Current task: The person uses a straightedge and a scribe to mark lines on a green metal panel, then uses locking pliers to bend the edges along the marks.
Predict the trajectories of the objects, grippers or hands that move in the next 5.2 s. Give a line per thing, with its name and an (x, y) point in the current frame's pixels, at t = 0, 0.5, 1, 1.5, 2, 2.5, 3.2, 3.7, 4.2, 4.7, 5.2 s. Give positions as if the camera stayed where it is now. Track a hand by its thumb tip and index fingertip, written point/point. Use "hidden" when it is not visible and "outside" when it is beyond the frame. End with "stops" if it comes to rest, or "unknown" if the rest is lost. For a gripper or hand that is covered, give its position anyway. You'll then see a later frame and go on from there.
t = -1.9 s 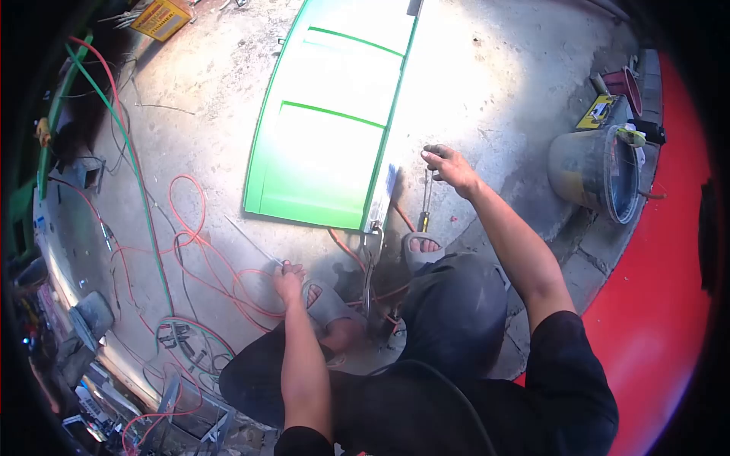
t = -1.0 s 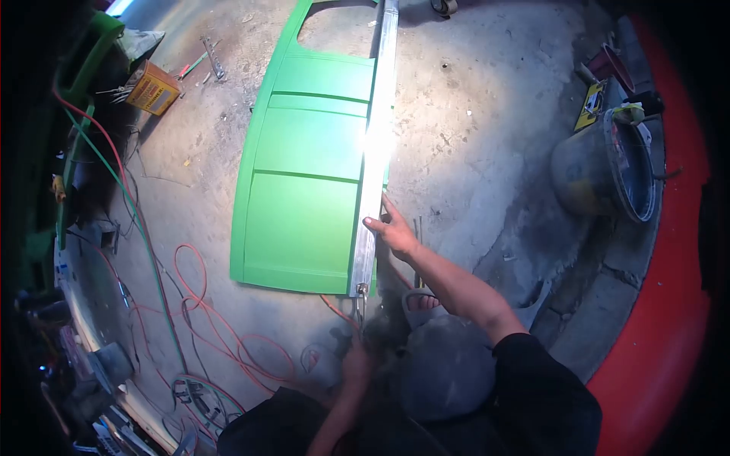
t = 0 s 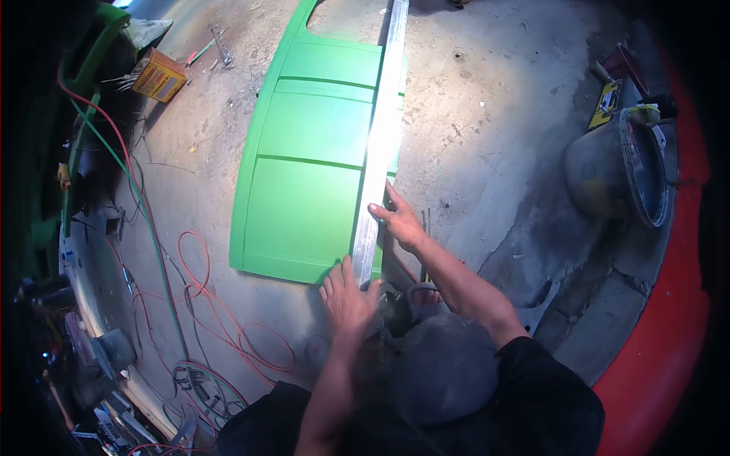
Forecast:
long silver metal straightedge: (383, 135) (375, 116) (372, 111) (368, 115) (369, 119) (371, 117) (372, 118) (369, 119) (373, 116) (372, 116) (370, 124)
left hand: (378, 282)/(348, 258) (361, 247)/(337, 234) (363, 238)/(338, 226) (355, 257)/(331, 245) (356, 255)/(332, 242) stops
right hand: (370, 208)/(388, 182) (361, 209)/(374, 179) (362, 213)/(373, 182) (358, 216)/(364, 190) (357, 216)/(365, 189) stops

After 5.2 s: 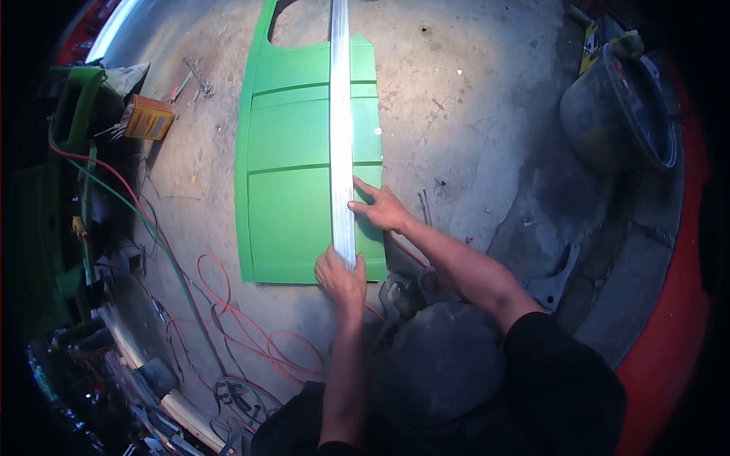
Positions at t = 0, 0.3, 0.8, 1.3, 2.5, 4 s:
long silver metal straightedge: (341, 120) (341, 120) (341, 120) (341, 118) (341, 122) (340, 143)
left hand: (359, 258)/(330, 246) (359, 258)/(331, 246) (358, 259)/(331, 245) (359, 259)/(330, 246) (358, 256)/(331, 245) (360, 278)/(334, 269)

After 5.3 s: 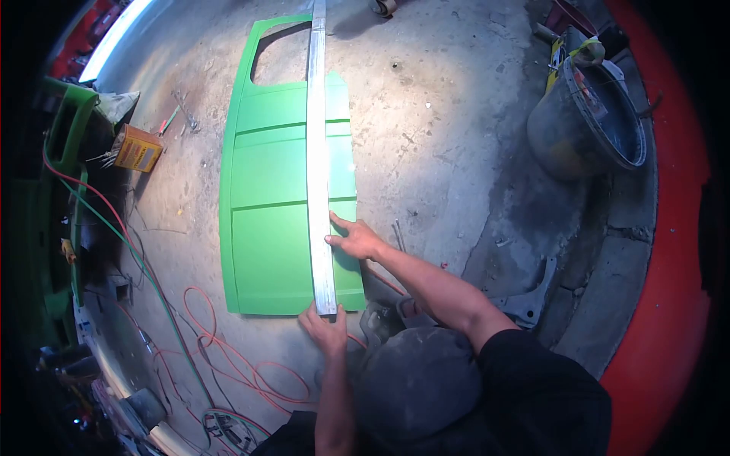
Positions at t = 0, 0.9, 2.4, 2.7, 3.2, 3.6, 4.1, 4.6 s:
metal locking pliers: hidden hidden hidden hidden (359, 352) (335, 371) (334, 347) (333, 340)
left hand: (340, 309)/(313, 301) (338, 309)/(313, 303) (388, 346)/(363, 342) (380, 357)/(368, 345) (377, 366)/(369, 348) (350, 389)/(349, 373) (344, 359)/(331, 343) (345, 350)/(331, 343)

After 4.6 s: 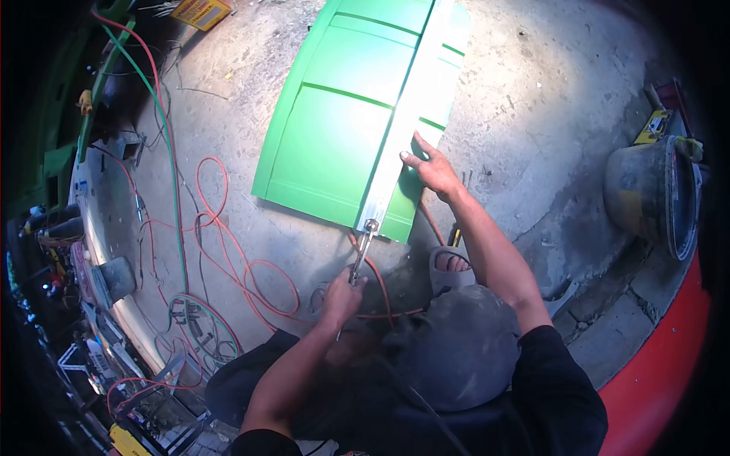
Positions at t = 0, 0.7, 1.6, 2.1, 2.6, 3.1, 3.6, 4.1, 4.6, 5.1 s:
screwdriver with yellow and black handle: (460, 222) (460, 222) (460, 222) (460, 222) (460, 222) (460, 222) (460, 222) (456, 211) (390, 101) (384, 106)
left hand: (366, 280)/(352, 266) (300, 248)/(290, 245) (277, 222)/(276, 227) (277, 219)/(279, 224) (265, 212)/(257, 216) (269, 215)/(265, 225) (445, 209)/(448, 194) (464, 233)/(461, 228) (397, 126)/(384, 108) (378, 119)/(371, 107)

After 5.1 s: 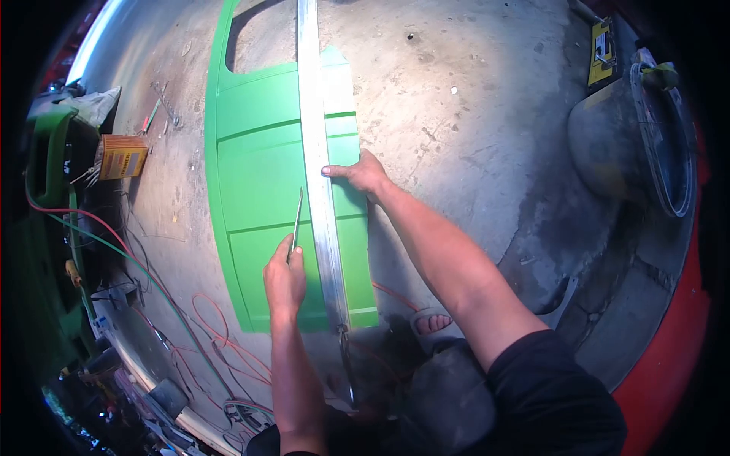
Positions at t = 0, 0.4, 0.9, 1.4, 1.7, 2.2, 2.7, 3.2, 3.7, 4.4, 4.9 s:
screwdriver with yellow and black handle: (295, 230) (306, 240) (306, 239) (306, 239) (305, 240) (264, 316) (298, 353) stops
left hand: (295, 249)/(286, 235) (308, 256)/(304, 243) (308, 255)/(305, 242) (309, 255)/(305, 242) (310, 254)/(305, 243) (280, 324)/(276, 322) (299, 358)/(288, 359) (358, 385)/(342, 369) (355, 389)/(343, 380) (350, 390)/(347, 382) (349, 391)/(346, 377)
right hand: (324, 172)/(336, 159) (332, 163)/(339, 163) (332, 165)/(342, 165) (333, 166)/(344, 166) (332, 164)/(343, 165) (331, 164)/(345, 163) (345, 229)/(374, 201) (349, 316)/(342, 286) (354, 332)/(344, 294) stops

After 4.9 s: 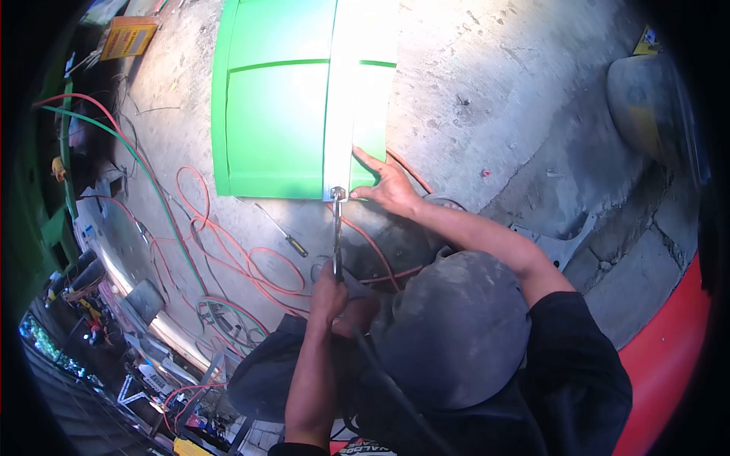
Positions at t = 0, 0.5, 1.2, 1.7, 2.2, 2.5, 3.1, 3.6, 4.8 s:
left hand: (336, 281)/(334, 264) (340, 285)/(337, 251) (346, 287)/(336, 250) (349, 286)/(338, 252) (351, 287)/(340, 254) (348, 278)/(341, 259) (348, 277)/(342, 263) (353, 272)/(338, 270) (349, 264)/(338, 271)
right hand: (352, 201)/(350, 150) (354, 195)/(353, 149) (368, 151)/(344, 113) (348, 142)/(322, 146) (350, 146)/(323, 147) (350, 145)/(324, 146) (349, 146)/(324, 147) (357, 134)/(321, 132) (349, 297)/(342, 292)

